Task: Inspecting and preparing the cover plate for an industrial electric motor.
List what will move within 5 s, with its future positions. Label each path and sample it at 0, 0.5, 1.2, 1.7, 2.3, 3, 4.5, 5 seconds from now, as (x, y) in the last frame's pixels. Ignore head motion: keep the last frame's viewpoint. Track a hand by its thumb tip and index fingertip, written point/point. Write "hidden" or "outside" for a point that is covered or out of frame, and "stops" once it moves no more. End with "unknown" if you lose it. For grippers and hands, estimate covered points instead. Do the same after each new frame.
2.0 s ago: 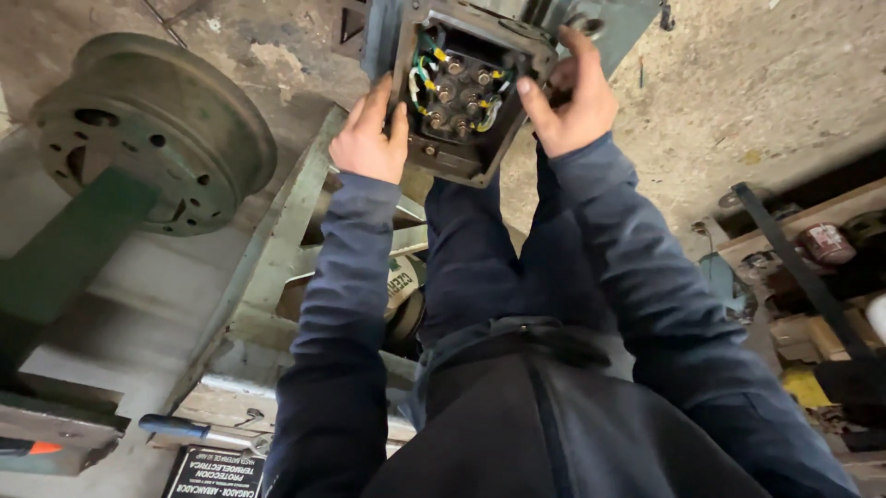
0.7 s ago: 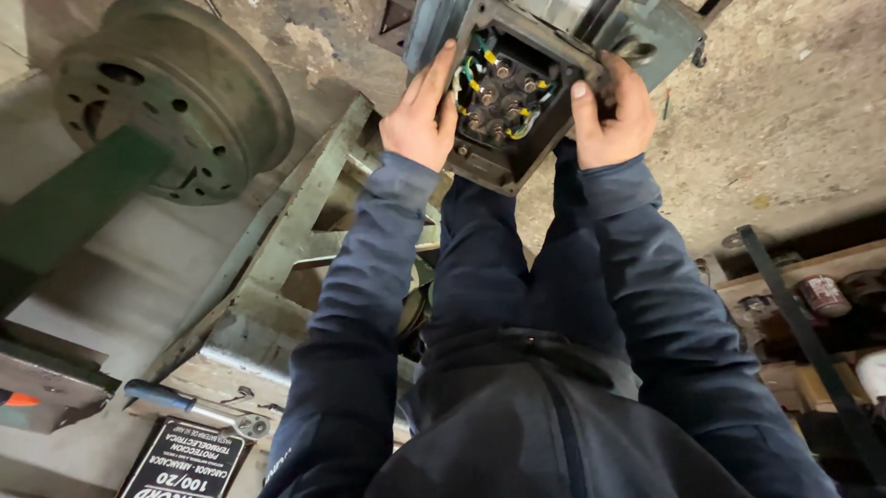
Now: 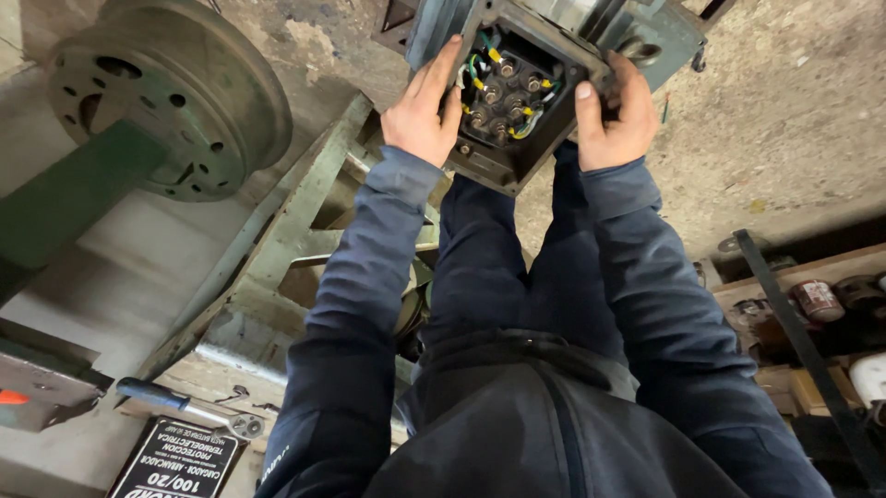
left hand: (457, 89)/(453, 38) (457, 94)/(451, 42) (421, 166)/(405, 140) (417, 154)/(400, 137) (415, 151)/(398, 135) (501, 195)/(498, 188) (436, 53)/(429, 41) (465, 68)/(459, 43)
right hand: (583, 87)/(613, 56) (584, 87)/(614, 55) (505, 128)/(498, 111) (425, 120)/(401, 107) (418, 114)/(396, 106) (508, 195)/(489, 176) (620, 93)/(624, 75) (609, 87)/(620, 77)

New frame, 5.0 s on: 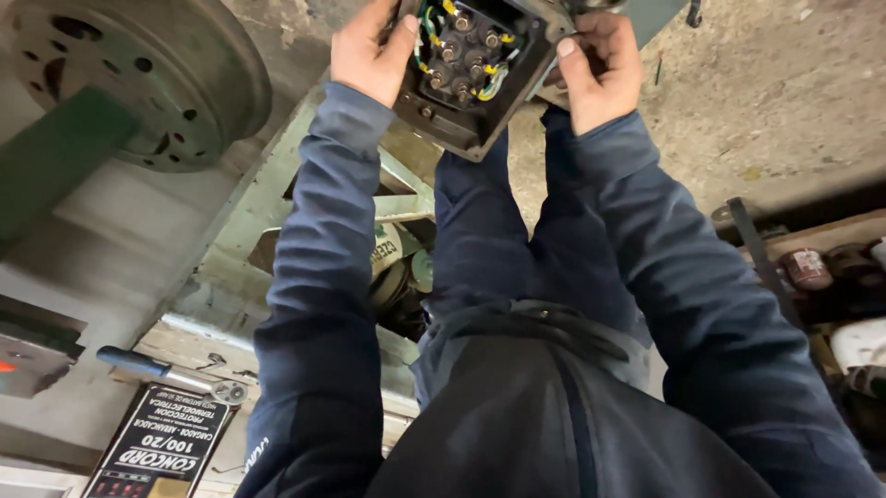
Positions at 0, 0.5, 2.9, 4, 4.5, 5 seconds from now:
square metal cover plate: (648, 17) (648, 17) (640, 22) (495, 417) (480, 477) (481, 458)
left hand: (411, 21)/outside (414, 32)/outside (583, 48)/(575, 44) (502, 463)/(500, 450) outside (520, 490)/(501, 492)
right hand: (568, 42)/(580, 30) (568, 43)/(581, 25) outside (489, 482)/(474, 464) outside outside

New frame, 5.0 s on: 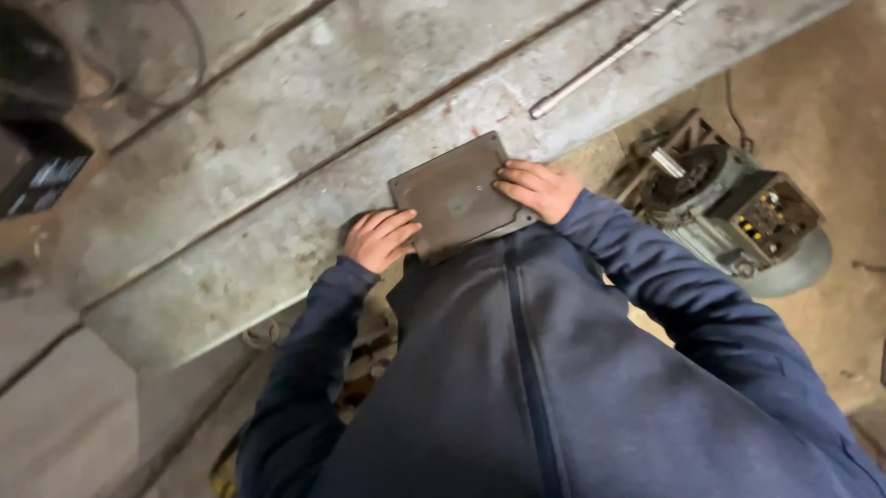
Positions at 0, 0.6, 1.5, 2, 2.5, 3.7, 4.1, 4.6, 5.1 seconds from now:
square rubber gasket: (775, 219) (775, 219) (775, 219) (777, 229) (777, 229) (555, 225) (473, 218) (472, 193) (471, 184)
left hand: (411, 249)/(418, 226) (410, 241)/(419, 220) (454, 240)/(450, 214) (564, 295)/(564, 278) (557, 278)/(548, 262) (466, 248)/(478, 226) (405, 221)/(418, 214) (409, 210)/(400, 197) (427, 213)/(399, 198)
right hand: (523, 195)/(496, 181) (517, 206)/(523, 217) (608, 204)/(604, 198) (738, 235)/(741, 238) (740, 251)/(759, 242) (569, 291)/(563, 282) (514, 216)/(510, 190) (509, 147)/(512, 121) (502, 132)/(502, 109)

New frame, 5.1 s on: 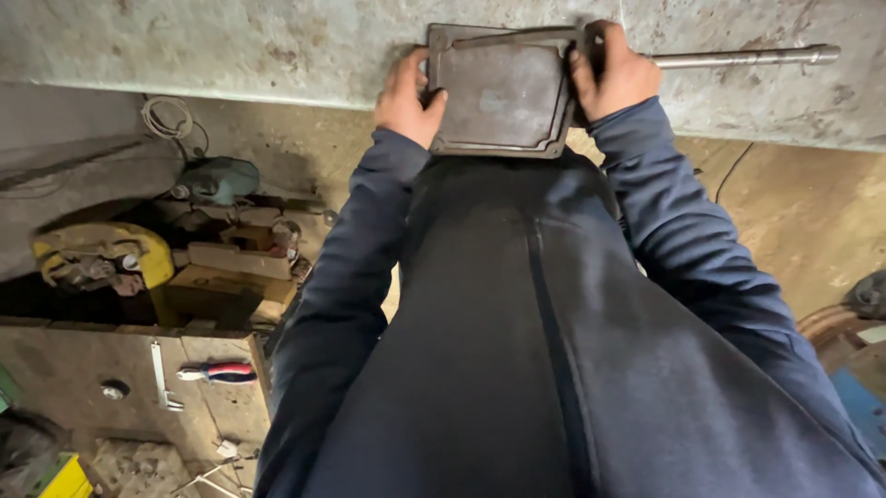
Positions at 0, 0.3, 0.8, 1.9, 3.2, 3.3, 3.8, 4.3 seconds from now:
square rubber gasket: (504, 91) (506, 91) (494, 93) (477, 93) (494, 93) stops
left hand: (439, 91)/(422, 53) (436, 85)/(426, 47) (437, 88)/(425, 52) (435, 82)/(424, 53) (430, 156)/(424, 140) stops
right hand: (575, 54)/(594, 28) (578, 56)/(601, 32) (564, 61)/(584, 35) (532, 47)/(524, 32) (570, 108)/(575, 90) stops

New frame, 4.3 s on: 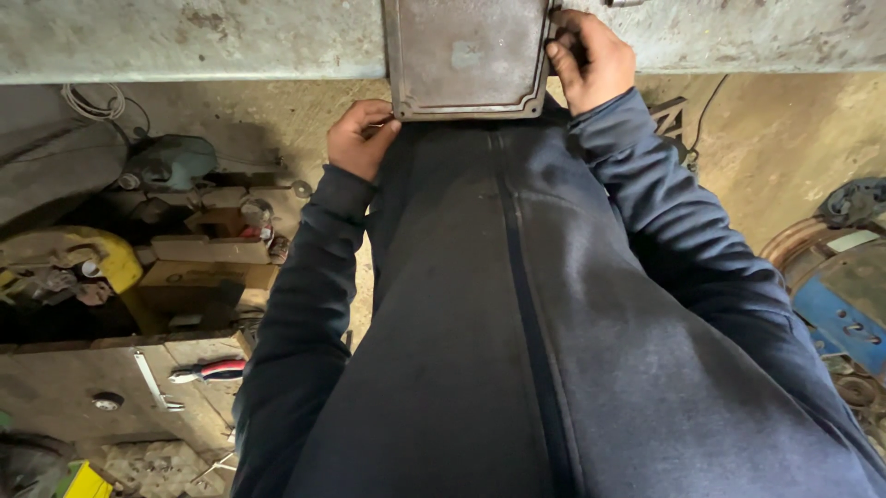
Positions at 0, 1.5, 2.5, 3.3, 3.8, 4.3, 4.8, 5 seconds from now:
square metal cover plate: (468, 50) (470, 46) (435, 119) stops
square rubber gasket: (468, 50) (470, 46) (435, 119) stops
left hand: (395, 125)/(390, 109) (386, 125)/(384, 111) (493, 285)/(490, 279) (413, 324)/(407, 320) (347, 441)/(345, 437) (277, 444)/(257, 445) (272, 432)/(264, 432) (270, 432)/(261, 433)
right hand: (554, 44)/(558, 18) (567, 43)/(569, 25) (412, 218)/(399, 209) (385, 407)/(382, 404) (288, 467)/(283, 464) (272, 451)/(257, 447) (273, 446)/(266, 441) (271, 446)/(267, 439)

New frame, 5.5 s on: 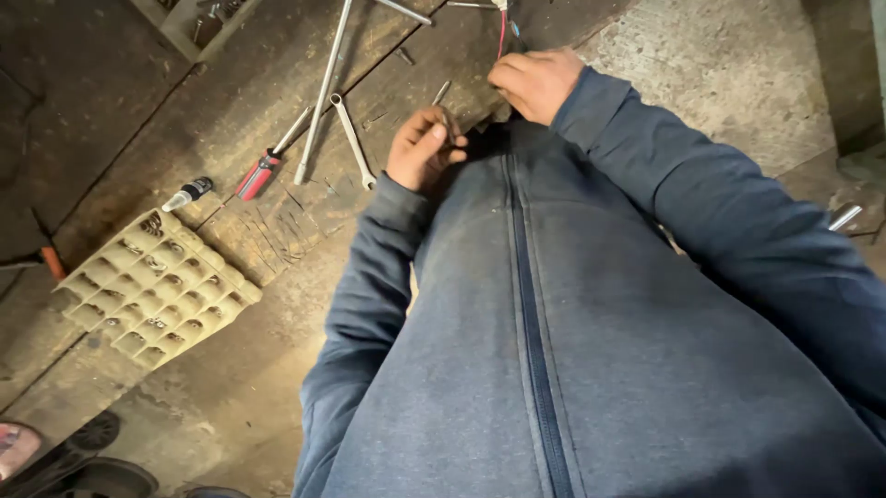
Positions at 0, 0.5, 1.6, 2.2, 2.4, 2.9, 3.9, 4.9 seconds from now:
small metal screw: (448, 126) (444, 149) hidden hidden hidden hidden hidden hidden
left hand: (441, 126)/(448, 117) (437, 124)/(454, 144) (845, 53)/(841, 58) outside outside outside outside outside
right hand: (501, 91)/(497, 80) (503, 90)/(492, 81) outside outside outside outside outside outside

